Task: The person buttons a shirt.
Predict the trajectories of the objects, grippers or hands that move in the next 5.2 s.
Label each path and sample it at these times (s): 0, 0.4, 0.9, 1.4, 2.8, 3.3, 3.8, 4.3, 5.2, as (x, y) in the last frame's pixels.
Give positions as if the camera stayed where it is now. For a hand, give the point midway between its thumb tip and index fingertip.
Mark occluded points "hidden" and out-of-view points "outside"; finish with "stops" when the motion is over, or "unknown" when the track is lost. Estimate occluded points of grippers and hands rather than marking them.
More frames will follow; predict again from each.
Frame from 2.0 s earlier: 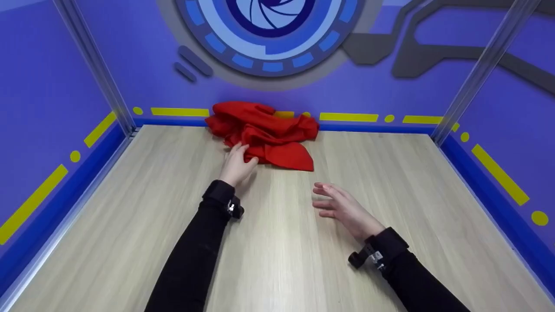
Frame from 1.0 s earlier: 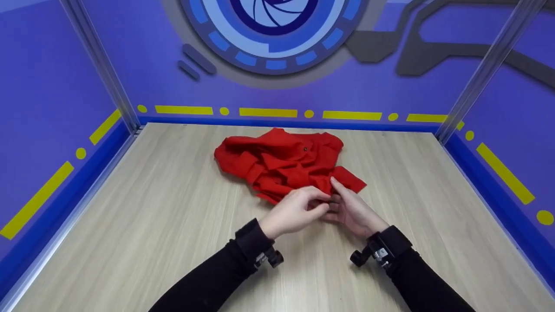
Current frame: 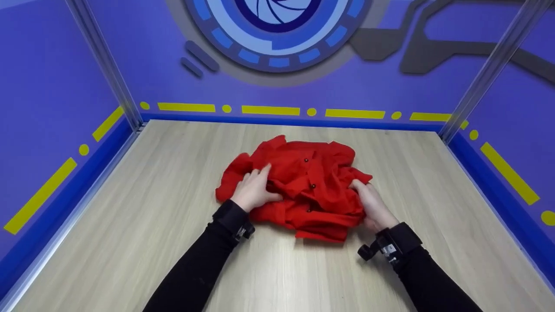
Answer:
red short-sleeved button shirt: (298, 185) (299, 182) (291, 174) (286, 172) (282, 167) (282, 166) (288, 168) (295, 176) (305, 184)
left hand: (280, 183) (274, 190) (265, 163) (310, 210) (308, 177) (326, 195) (323, 195) (296, 191) (247, 196)
right hand: (350, 190) (360, 169) (358, 181) (355, 182) (328, 194) (343, 174) (344, 178) (352, 197) (324, 214)

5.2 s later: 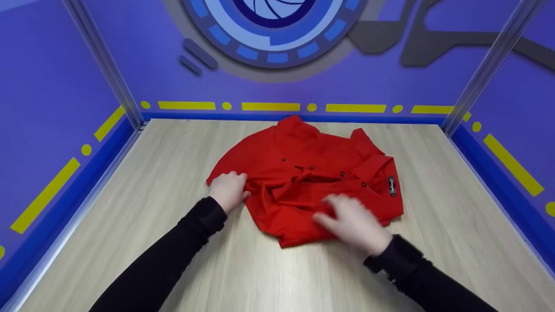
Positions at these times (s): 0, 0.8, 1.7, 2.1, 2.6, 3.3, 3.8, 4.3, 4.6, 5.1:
red short-sleeved button shirt: (305, 179) (301, 184) (304, 178) (312, 179) (317, 181) (319, 180) (306, 194) (303, 196) stops
left hand: (248, 193) (280, 227) (247, 213) (260, 211) (243, 207) (266, 204) (248, 217) (251, 192) (236, 186) (248, 166)
right hand: (325, 209) (360, 178) (333, 196) (350, 183) (368, 183) (366, 180) (363, 187) (358, 192) stops

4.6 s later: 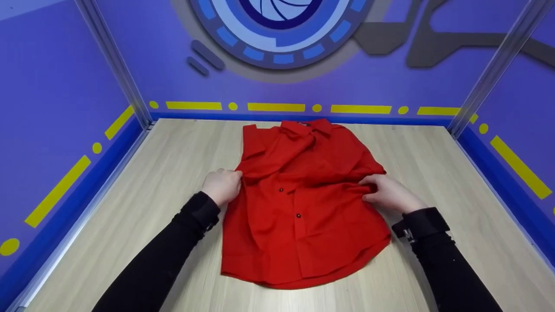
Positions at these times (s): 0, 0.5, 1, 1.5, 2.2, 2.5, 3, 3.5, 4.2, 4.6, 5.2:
left hand: (241, 185) (253, 165) (240, 156) (224, 170) (332, 236) (329, 255) (325, 257) stops
right hand: (364, 194) (365, 193) (366, 193) (373, 177) (382, 175) (385, 168) (386, 142) (389, 165) (392, 146) (397, 155) (381, 168)

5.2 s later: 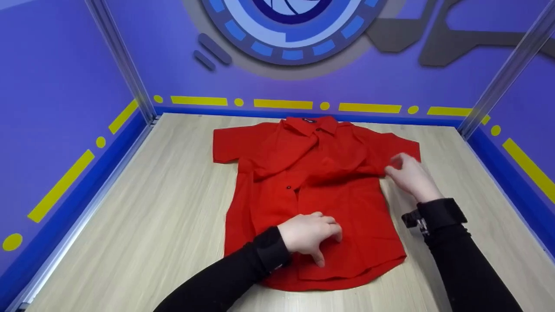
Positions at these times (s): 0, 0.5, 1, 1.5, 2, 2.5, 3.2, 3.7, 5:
red short-sleeved button shirt: (312, 194) (312, 191) (311, 192) (311, 192) (311, 181) (312, 178) (312, 182) (312, 181) (312, 187)
left hand: (333, 256) (334, 247) (268, 187) (243, 204) (240, 165) (237, 159) (242, 175) (238, 170) (250, 190)
right hand: (391, 169) (382, 219) (373, 213) (372, 208) (378, 189) (385, 184) (384, 187) (392, 175) (383, 191)

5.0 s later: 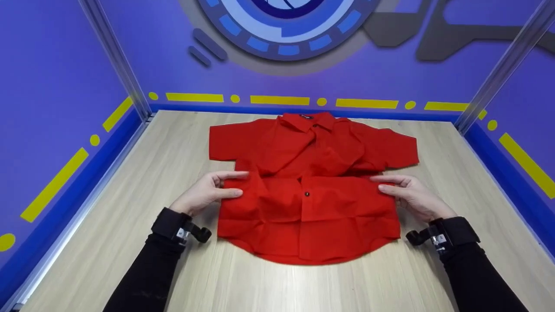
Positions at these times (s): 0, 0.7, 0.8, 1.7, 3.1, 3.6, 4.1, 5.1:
red short-sleeved button shirt: (310, 183) (309, 180) (310, 180) (311, 171) (310, 161) (310, 179) stops
left hand: (246, 186) (239, 178) (239, 177) (245, 177) (239, 160) (232, 229) (230, 207) (237, 200)
right hand: (380, 187) (388, 180) (388, 179) (384, 179) (389, 164) (393, 225) (397, 216) (391, 194)

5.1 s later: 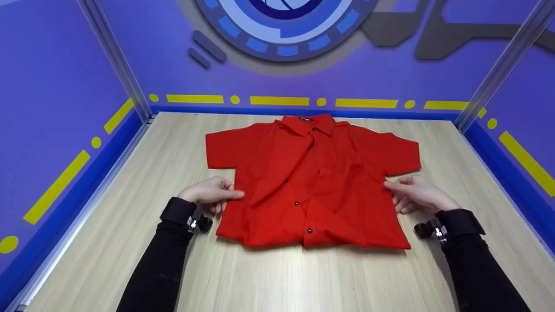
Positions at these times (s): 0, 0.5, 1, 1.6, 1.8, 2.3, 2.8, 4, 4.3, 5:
left hand: (238, 200) (226, 161) (230, 168) (224, 169) (223, 167) (276, 172) (305, 192) (310, 219) (312, 211) (315, 215)
right hand: (391, 193) (414, 171) (408, 170) (414, 171) (410, 172) (408, 175) (408, 175) (408, 175) (407, 172) (328, 177)

